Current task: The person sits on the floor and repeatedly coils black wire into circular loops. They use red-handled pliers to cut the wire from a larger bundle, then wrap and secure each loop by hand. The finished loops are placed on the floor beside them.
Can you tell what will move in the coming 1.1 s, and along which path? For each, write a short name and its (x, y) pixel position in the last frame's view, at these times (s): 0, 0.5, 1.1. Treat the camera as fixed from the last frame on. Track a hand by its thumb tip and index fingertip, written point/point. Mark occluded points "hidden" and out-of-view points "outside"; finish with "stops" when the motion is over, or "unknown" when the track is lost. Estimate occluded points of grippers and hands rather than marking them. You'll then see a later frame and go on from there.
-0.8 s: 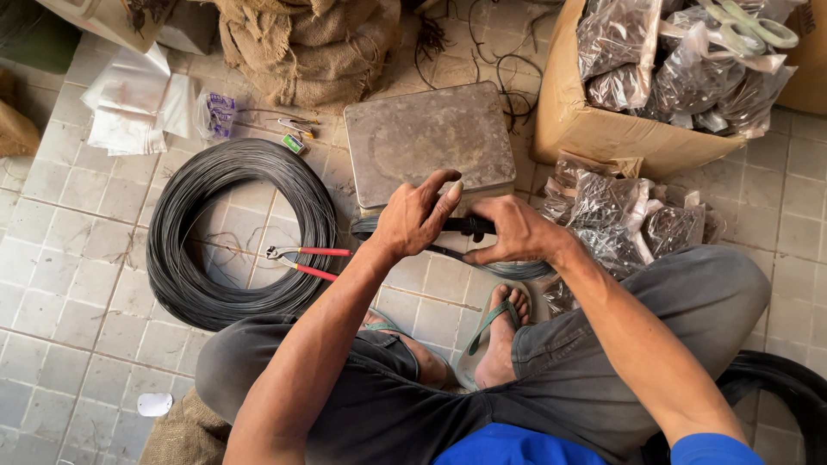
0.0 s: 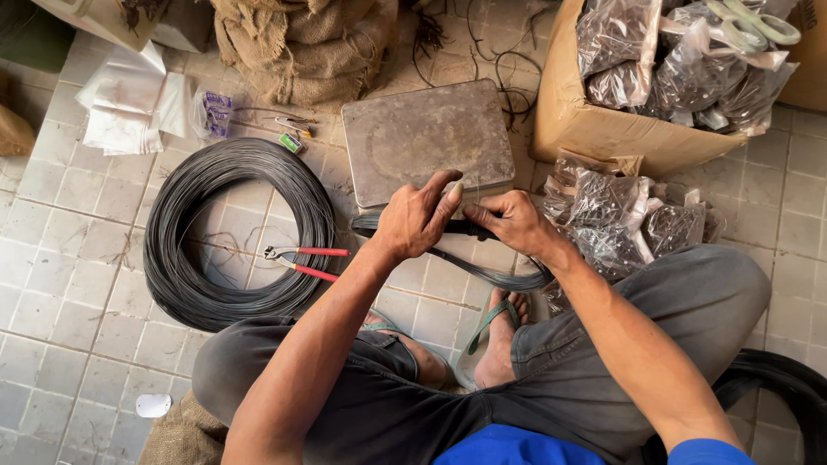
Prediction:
right hand: (466, 208)/(476, 232) (451, 241)/(459, 224) (458, 252)/(465, 219)

